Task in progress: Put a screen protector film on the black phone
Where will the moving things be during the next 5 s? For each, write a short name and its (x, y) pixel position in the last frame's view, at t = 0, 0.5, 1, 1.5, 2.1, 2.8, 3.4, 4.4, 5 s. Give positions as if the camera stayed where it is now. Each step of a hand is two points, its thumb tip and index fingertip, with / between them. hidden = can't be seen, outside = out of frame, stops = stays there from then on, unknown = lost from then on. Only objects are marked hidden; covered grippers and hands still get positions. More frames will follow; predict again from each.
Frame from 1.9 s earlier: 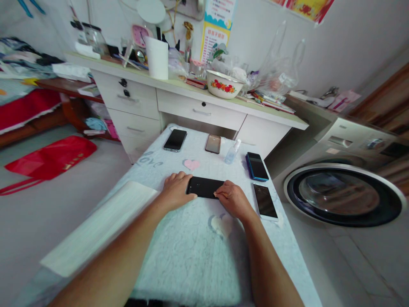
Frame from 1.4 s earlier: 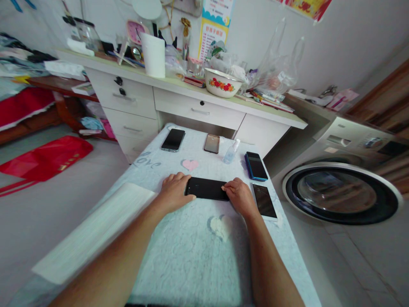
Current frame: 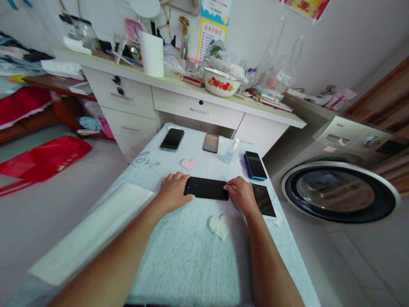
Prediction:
right hand: (228, 186)/(226, 188) (228, 184)/(225, 186) (228, 196)/(227, 198) (219, 197)/(219, 199) (224, 198)/(223, 201) (223, 198)/(222, 200) (226, 197)/(226, 200) (227, 198)/(227, 200) (218, 198)/(218, 200)

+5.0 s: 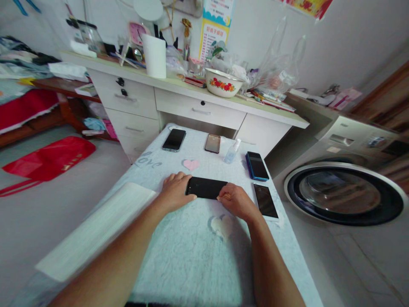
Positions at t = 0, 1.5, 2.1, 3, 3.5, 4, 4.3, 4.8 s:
right hand: (220, 198)/(220, 200) (226, 196)/(228, 198) (226, 192)/(227, 194) (226, 186)/(226, 189) (226, 187)/(226, 189) (227, 196)/(229, 199) (228, 196)/(229, 198) (228, 186)/(227, 188)

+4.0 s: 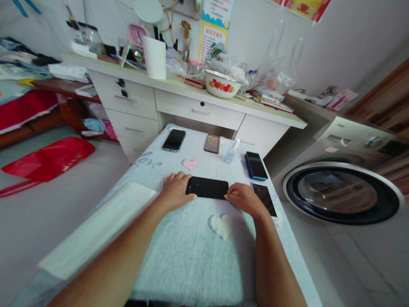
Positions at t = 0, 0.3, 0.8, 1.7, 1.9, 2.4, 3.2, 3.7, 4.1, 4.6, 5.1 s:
right hand: (227, 196)/(229, 198) (228, 195)/(228, 197) (227, 186)/(226, 187) (227, 180)/(226, 182) (226, 180)/(225, 182) (228, 183)/(228, 184) (220, 181)/(218, 182) (226, 180)/(224, 182) (220, 184)/(218, 186) (219, 197)/(218, 199) (224, 189)/(224, 190)

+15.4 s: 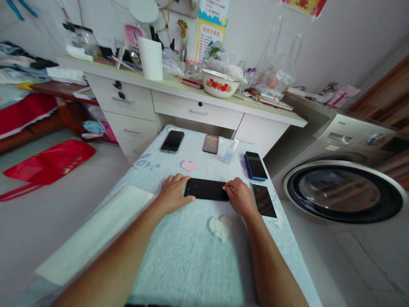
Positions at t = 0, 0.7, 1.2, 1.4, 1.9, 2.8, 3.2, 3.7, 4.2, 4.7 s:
right hand: (225, 187)/(224, 190) (221, 196)/(220, 198) (225, 187)/(224, 186) (225, 188)/(223, 191) (224, 190)/(223, 191) (223, 192)/(222, 195) (226, 187)/(225, 189) (227, 186)/(226, 187) (228, 189)/(227, 191) (227, 192)/(226, 194)

